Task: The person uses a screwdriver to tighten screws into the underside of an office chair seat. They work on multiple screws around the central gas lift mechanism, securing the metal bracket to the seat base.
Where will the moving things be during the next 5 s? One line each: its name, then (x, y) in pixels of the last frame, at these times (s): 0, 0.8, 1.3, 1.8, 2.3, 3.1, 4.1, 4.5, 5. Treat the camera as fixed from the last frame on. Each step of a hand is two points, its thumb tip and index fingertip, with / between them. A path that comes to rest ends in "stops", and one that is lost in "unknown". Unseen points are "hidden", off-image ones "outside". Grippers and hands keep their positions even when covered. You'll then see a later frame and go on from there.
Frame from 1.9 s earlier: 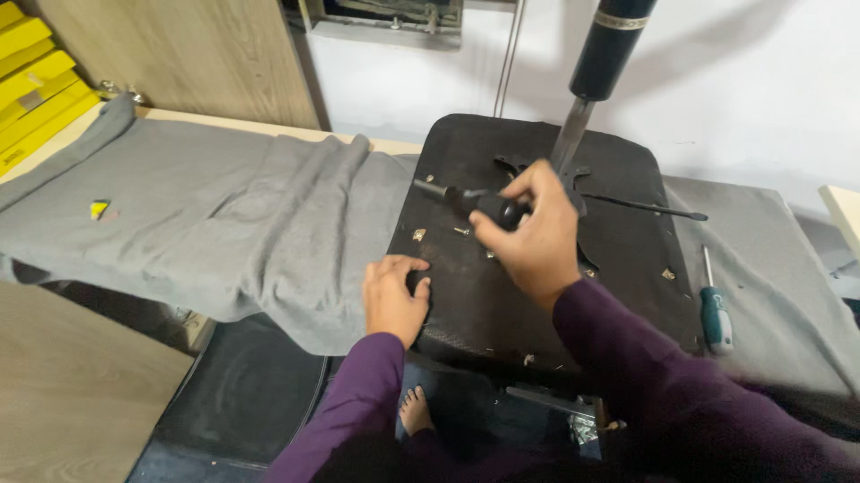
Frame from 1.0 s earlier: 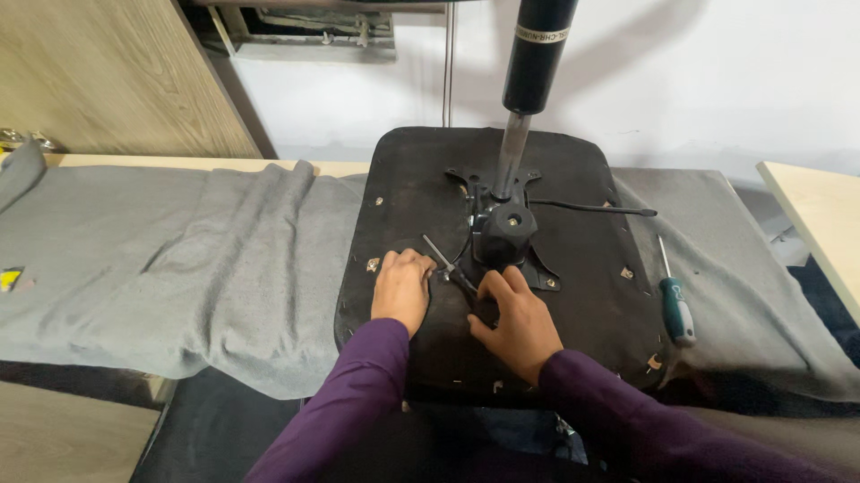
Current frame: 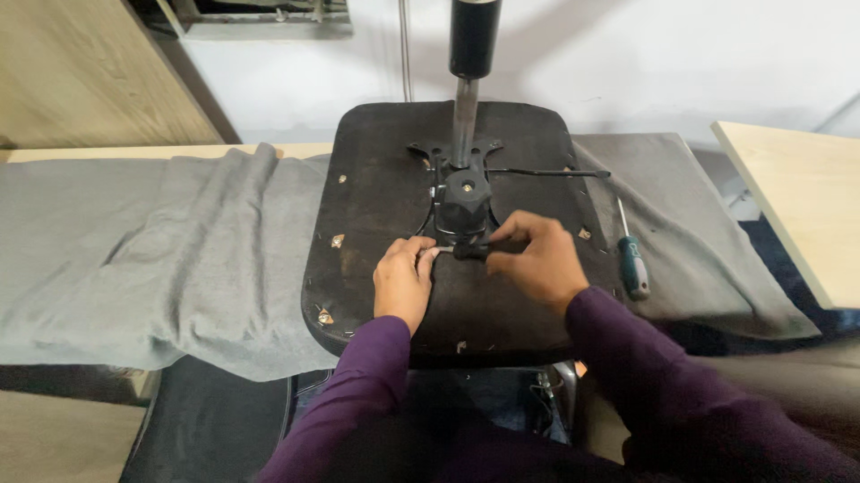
black-handled screwdriver: (477, 250) (674, 200) (734, 228) (732, 242) (731, 246) (717, 259) (684, 250) (679, 245) (675, 250)
small metal screw: (437, 264) (511, 291) (619, 310) (656, 301) (652, 305) (647, 303) (645, 303) (643, 302) hidden
left hand: (434, 248)/(430, 242) (527, 289)/(524, 278) (608, 304)/(611, 295) (636, 300)/(633, 292) (648, 317)/(640, 293) (639, 304)/(634, 301) stops
right hand: (492, 263)/(496, 248) (697, 181)/(725, 168) (742, 211)/(781, 187) (736, 227)/(777, 200) (737, 227)/(770, 199) (724, 239)/(753, 211) (675, 232)/(717, 185) (682, 214)/(710, 186) (690, 217)/(695, 195)

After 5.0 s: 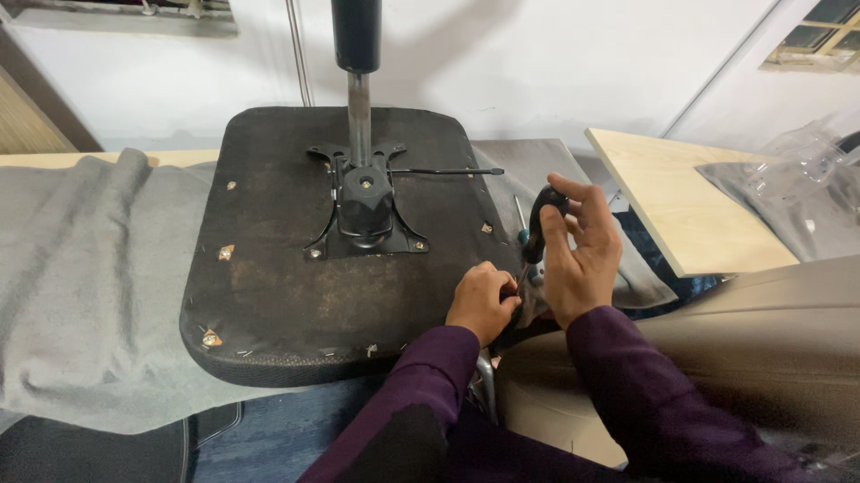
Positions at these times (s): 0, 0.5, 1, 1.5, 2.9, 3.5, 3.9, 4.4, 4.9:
right hand: (546, 210)/(548, 190) (537, 204)/(552, 200) (542, 197)/(566, 200) (539, 196)/(556, 199) (531, 199)/(547, 196) (543, 196)/(539, 188) (534, 195)/(548, 193) (535, 194)/(553, 192) (548, 194)/(544, 189)

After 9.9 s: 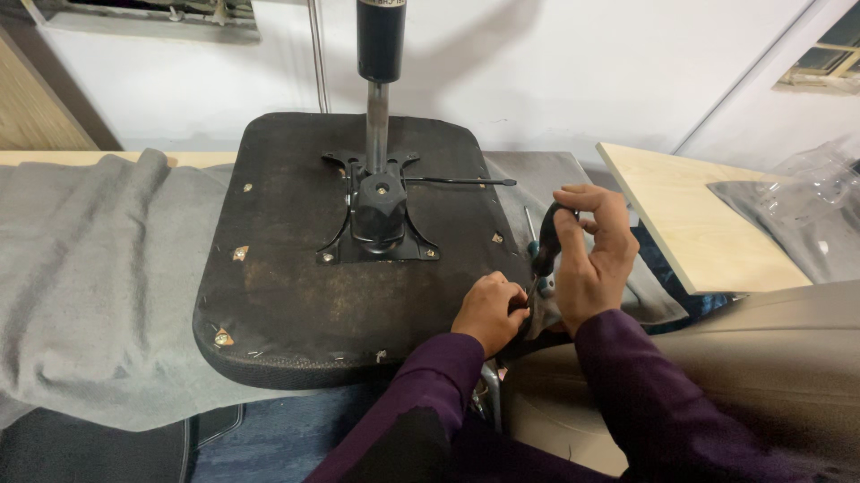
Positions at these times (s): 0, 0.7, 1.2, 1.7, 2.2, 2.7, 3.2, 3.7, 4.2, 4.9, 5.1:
right hand: (563, 211)/(560, 205) (559, 212)/(554, 203) (541, 212)/(553, 212) (531, 209)/(550, 209) (547, 211)/(547, 203) (541, 211)/(553, 207) (536, 208)/(557, 206) (542, 212)/(542, 198) (538, 213)/(544, 204) (527, 214)/(544, 204) (540, 207)/(538, 199)

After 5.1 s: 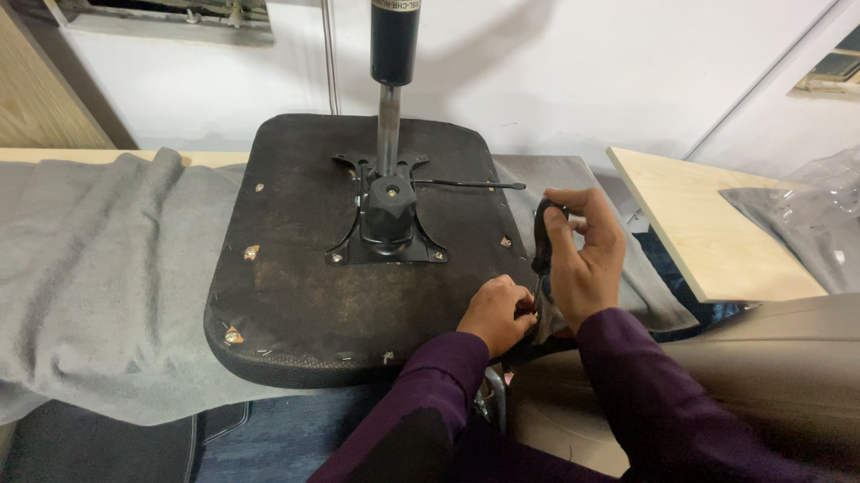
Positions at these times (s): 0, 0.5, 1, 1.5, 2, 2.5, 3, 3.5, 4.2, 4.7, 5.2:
right hand: (551, 210)/(549, 203) (537, 216)/(556, 209) (535, 218)/(555, 210) (552, 214)/(548, 205) (533, 218)/(552, 212) (538, 214)/(557, 207) (546, 214)/(552, 204) (541, 218)/(558, 212) (533, 224)/(556, 211) (535, 220)/(555, 208) (561, 222)/(568, 200)

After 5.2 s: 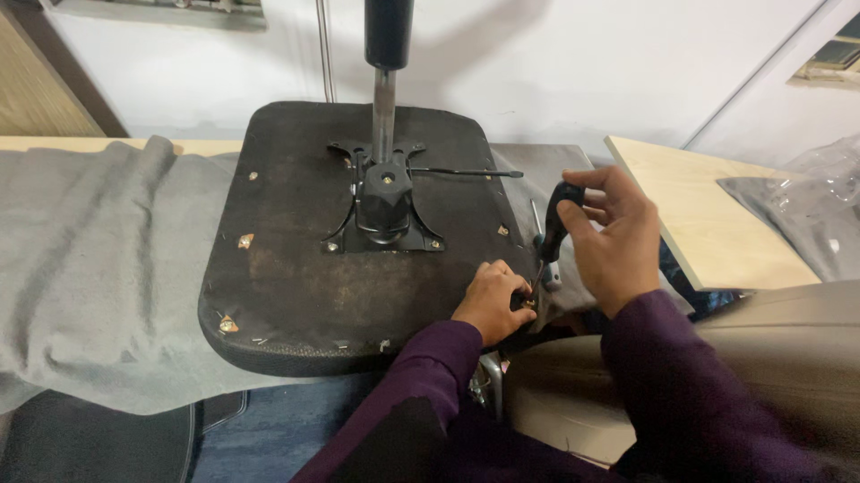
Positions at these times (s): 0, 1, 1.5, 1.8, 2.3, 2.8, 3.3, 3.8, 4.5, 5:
black-handled screwdriver: (551, 241) (574, 254) (569, 252) (568, 250) (570, 252) (562, 250) (558, 247) (559, 247) stops
right hand: (560, 205)/(567, 182) (591, 207)/(618, 202) (587, 203)/(605, 200) (595, 195)/(603, 193) (577, 203)/(604, 205) (572, 201)/(589, 197) (582, 203)/(586, 194) (577, 198)/(587, 201) (579, 199)/(593, 200) (572, 200)/(603, 202)

